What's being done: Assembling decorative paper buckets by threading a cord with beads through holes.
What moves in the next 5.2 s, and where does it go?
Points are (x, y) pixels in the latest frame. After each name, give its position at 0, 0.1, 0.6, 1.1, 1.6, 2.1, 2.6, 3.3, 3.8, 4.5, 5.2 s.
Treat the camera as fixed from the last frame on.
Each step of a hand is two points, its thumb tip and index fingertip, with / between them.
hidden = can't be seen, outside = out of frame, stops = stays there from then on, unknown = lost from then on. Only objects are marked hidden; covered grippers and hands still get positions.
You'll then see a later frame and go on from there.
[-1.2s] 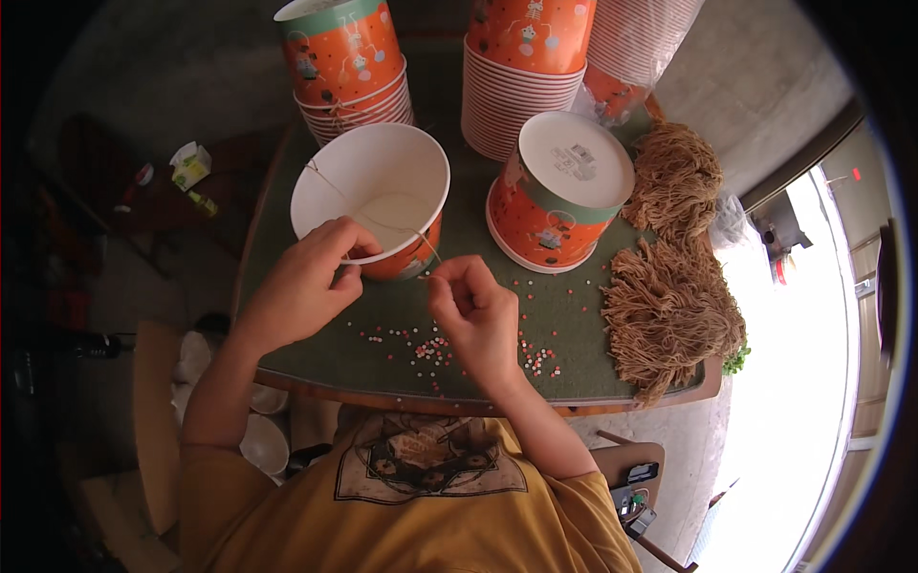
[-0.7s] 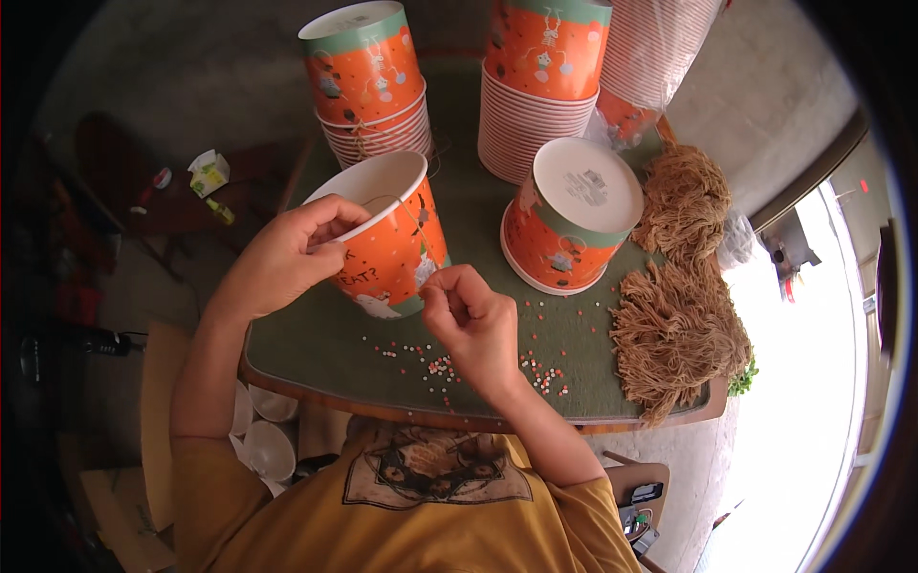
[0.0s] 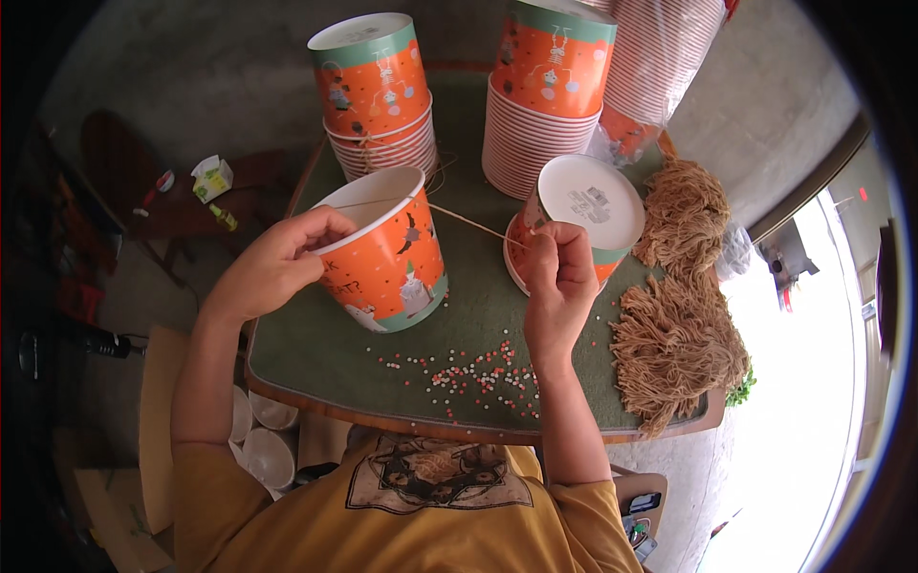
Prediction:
orange paper bucket with white interior: (379, 249) (377, 249) (369, 255) (361, 259) (355, 265) (352, 266) (357, 266) (362, 271) (365, 278) stops
thin tan twine cord: (448, 213) (447, 213) (433, 199) (428, 199) (416, 212) (413, 213) (421, 218) (441, 261) (406, 276) (438, 272) (437, 279)
left hand: (321, 269)/(356, 244) (319, 267)/(354, 246) (327, 282)/(348, 259) (309, 300)/(344, 270) (359, 315)/(379, 283) (362, 318)/(374, 293) (386, 326)/(403, 294) (401, 292)/(396, 296) (423, 298)/(430, 274) (441, 294)/(446, 301) (437, 288)/(443, 300)
right hand: (537, 236)/(536, 243) (527, 239)/(526, 246) (430, 282)/(443, 278) (425, 287)/(432, 280) (405, 309)/(415, 302) (408, 306)/(415, 299) (411, 303)/(426, 300) (440, 308)/(447, 300) (421, 288)/(418, 290) (448, 268)/(449, 251) (432, 320)/(438, 309)

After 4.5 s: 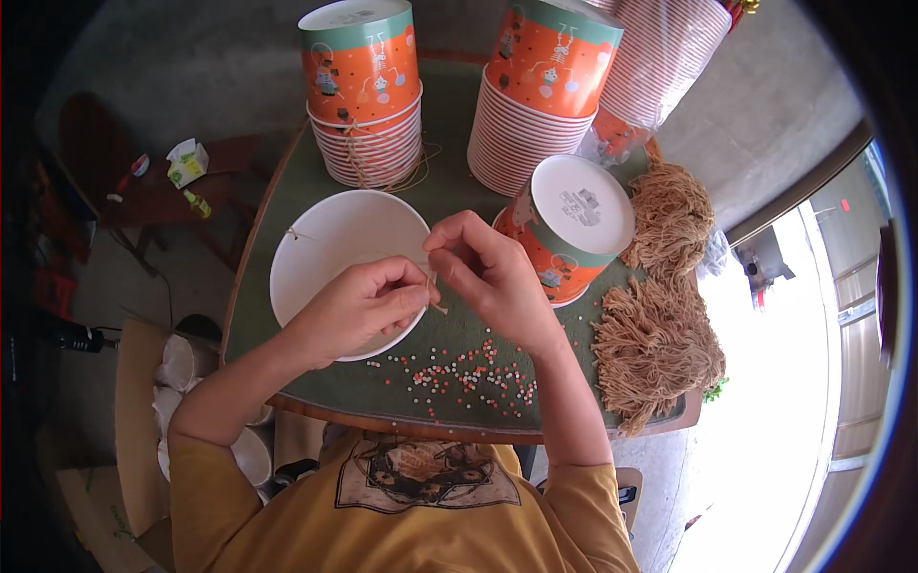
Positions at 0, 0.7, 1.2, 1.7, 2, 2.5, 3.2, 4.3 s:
thin tan twine cord: (423, 271) (422, 278) (426, 282) (418, 287) (417, 276) (416, 283) (419, 286) (414, 312)
left hand: (426, 294)/(430, 301) (422, 287)/(428, 300) (404, 300)/(414, 287) (409, 314)/(419, 286) (403, 316)/(407, 298) (402, 305)/(400, 297) (414, 309)/(413, 271) (385, 323)/(403, 312)
right hand: (434, 267)/(436, 250) (416, 321)/(423, 310) (430, 322)/(418, 305) (424, 308)/(429, 296) (420, 312)/(432, 307) (419, 321)/(430, 316) (427, 308)/(441, 300) (407, 354)/(409, 346)

